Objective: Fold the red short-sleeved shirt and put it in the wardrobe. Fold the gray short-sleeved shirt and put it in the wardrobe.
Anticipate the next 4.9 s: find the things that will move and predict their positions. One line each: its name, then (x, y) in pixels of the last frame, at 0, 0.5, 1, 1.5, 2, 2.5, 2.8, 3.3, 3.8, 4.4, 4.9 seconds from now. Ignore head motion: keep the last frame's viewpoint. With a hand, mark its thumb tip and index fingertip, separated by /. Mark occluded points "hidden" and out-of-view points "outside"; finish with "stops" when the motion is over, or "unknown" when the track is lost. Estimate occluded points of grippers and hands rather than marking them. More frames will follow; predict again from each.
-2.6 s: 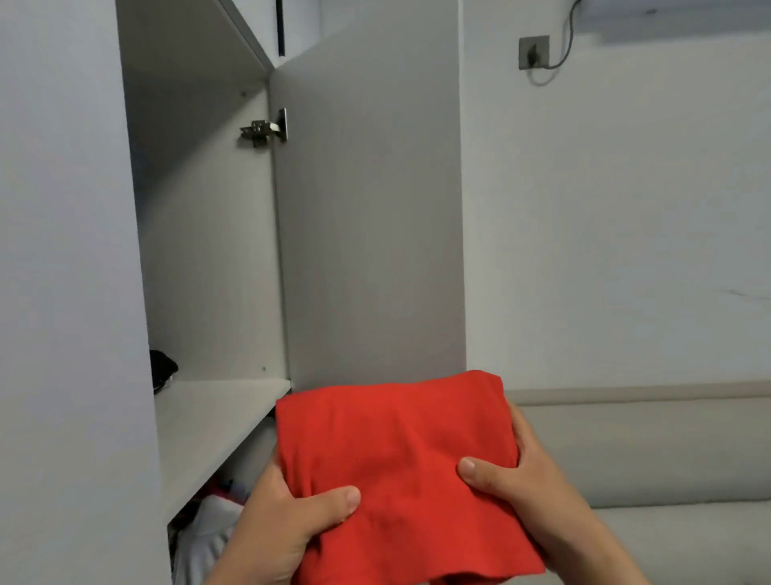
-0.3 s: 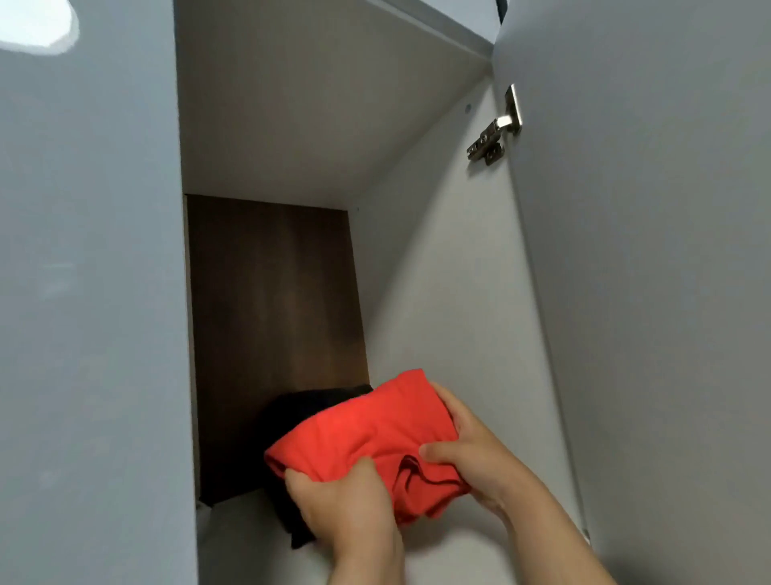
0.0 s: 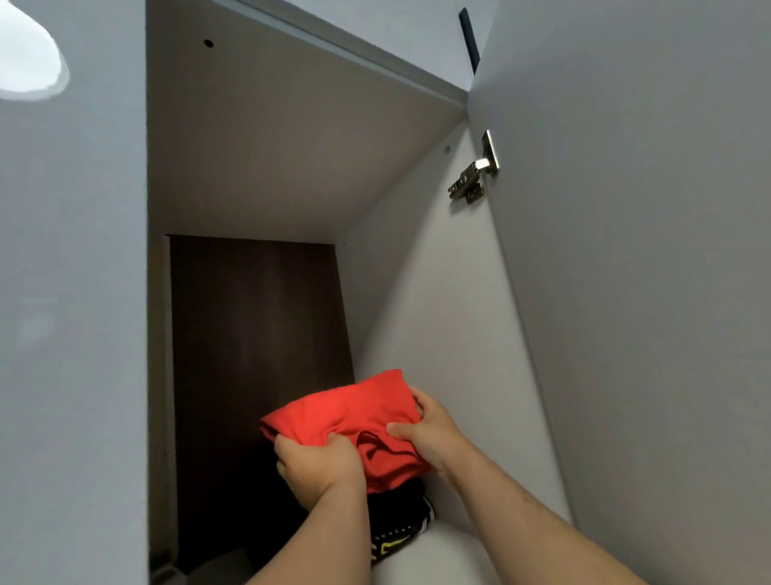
red short-sleeved shirt: (355, 422) (338, 440) (325, 454) (320, 451) (296, 473) (296, 473) hidden hidden hidden hidden hidden
left hand: (333, 441)/(295, 440) (305, 452)/(273, 455) (336, 456)/(292, 461) (334, 463)/(302, 461) (432, 493)/(420, 483) outside unknown
right hand: (392, 441)/(390, 397) (356, 445)/(360, 422) (352, 466)/(358, 441) (356, 465)/(365, 441) (465, 479)/(464, 435) outside unknown

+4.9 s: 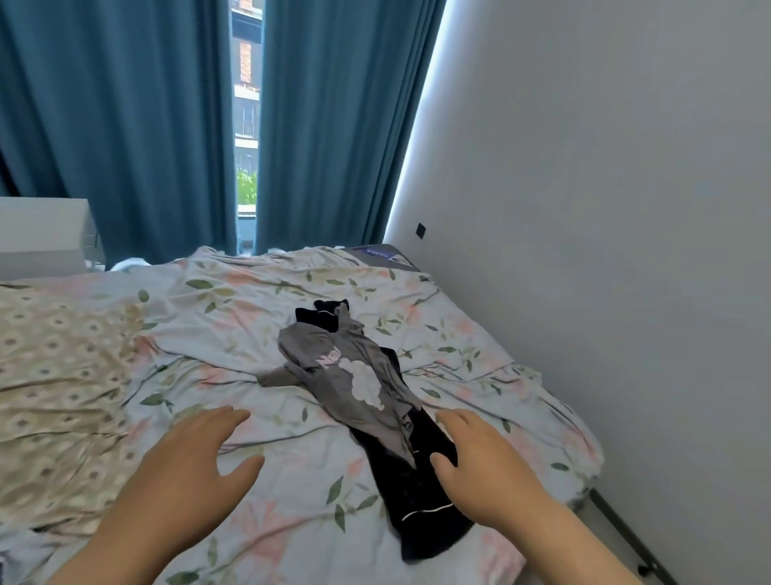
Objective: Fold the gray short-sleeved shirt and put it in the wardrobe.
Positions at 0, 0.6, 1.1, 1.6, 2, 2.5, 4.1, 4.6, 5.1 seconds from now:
gray printed short-sleeved shirt: (352, 376) (352, 376) (352, 376) (359, 385) (376, 382) (349, 383) (260, 459) (268, 509) (276, 556)
left hand: (261, 450)/(252, 401) (435, 410)/(419, 397) (410, 442)/(405, 446) (413, 446)/(413, 447) (412, 446)/(414, 435) (291, 414)/(287, 396) outside/(127, 581) unknown
right hand: (431, 446)/(433, 405) (485, 412)/(476, 396) (428, 418)/(419, 408) (425, 393)/(424, 391) (450, 384)/(444, 379) (460, 348)/(452, 349) (392, 443)/(407, 442) unknown

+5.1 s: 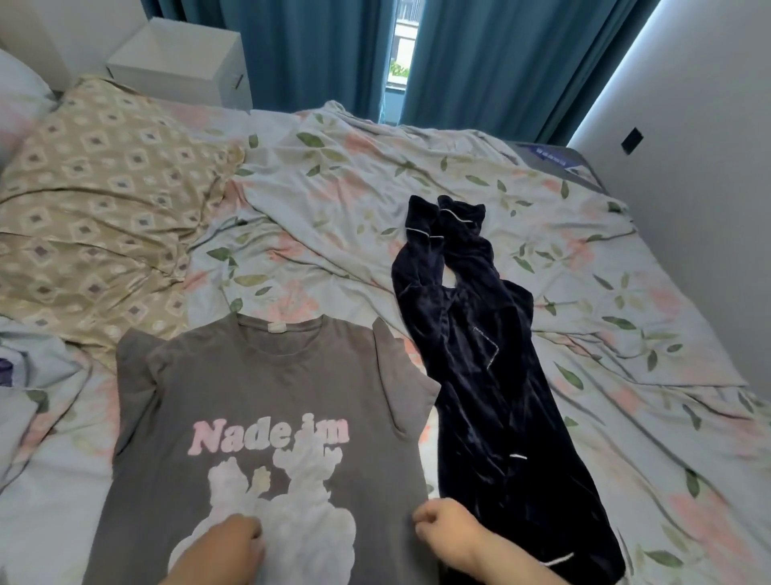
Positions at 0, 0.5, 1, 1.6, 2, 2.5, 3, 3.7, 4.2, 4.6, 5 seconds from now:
gray printed short-sleeved shirt: (267, 495) (303, 407) (323, 391) (286, 402) (269, 425) (279, 413) (277, 401) (273, 412) (272, 425) (256, 436) (278, 436)

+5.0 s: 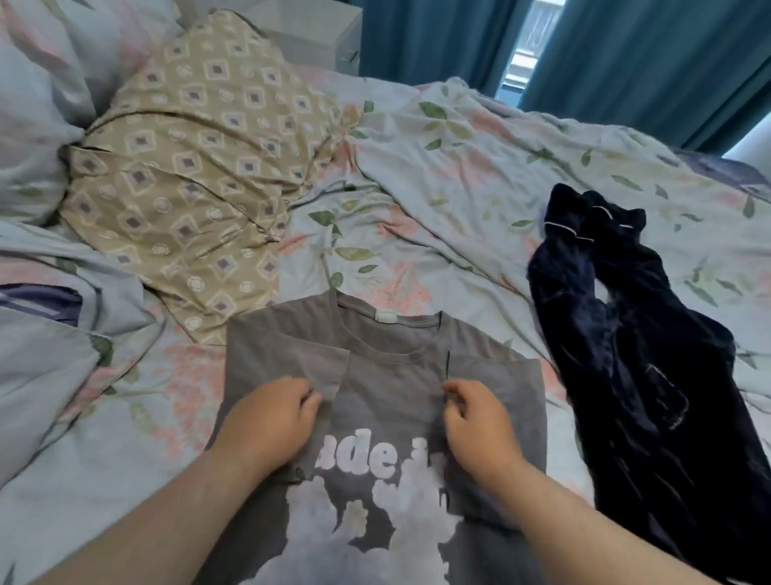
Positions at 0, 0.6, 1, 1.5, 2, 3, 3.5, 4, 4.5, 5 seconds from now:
gray printed short-sleeved shirt: (373, 470) (373, 493) outside outside outside outside outside (367, 444) (367, 401) (355, 397)
left hand: (318, 394)/(311, 403) (288, 353)/(286, 333) (272, 409)/(264, 411) outside outside outside (159, 580)/outside (229, 313)/(217, 323) (313, 404)/(296, 355) (327, 411)/(297, 381)
right hand: (450, 403)/(439, 387) (490, 386)/(498, 376) (498, 481)/(493, 472) outside outside outside (543, 576)/outside (507, 326)/(509, 344) (448, 398)/(452, 357) (502, 411)/(532, 398)

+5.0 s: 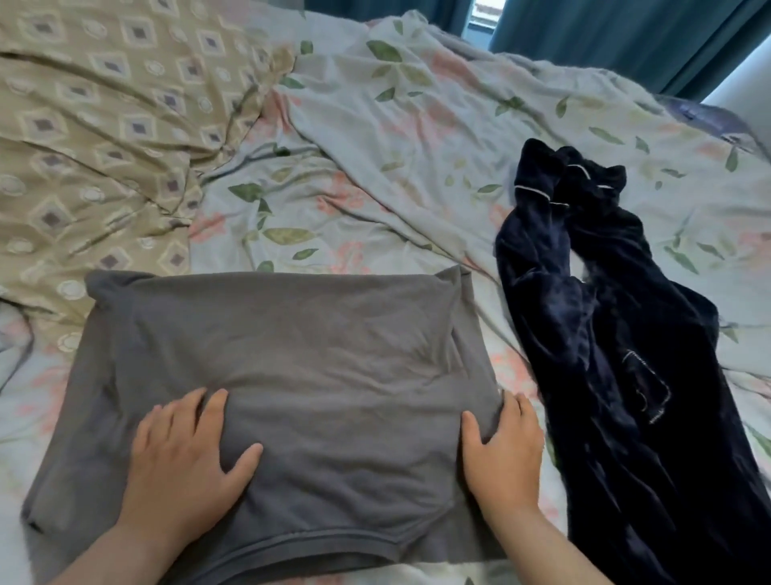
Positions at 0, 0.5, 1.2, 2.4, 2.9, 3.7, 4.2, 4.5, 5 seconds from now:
gray printed short-sleeved shirt: (289, 416) (266, 393) (208, 399) (197, 536) outside outside outside outside hidden
left hand: (252, 440)/(217, 402) (497, 357)/(461, 329) (178, 300)/(181, 279) outside outside outside outside outside unknown
right hand: (466, 416)/(499, 397) (446, 462)/(446, 466) (85, 464)/(86, 395) outside outside outside outside outside unknown

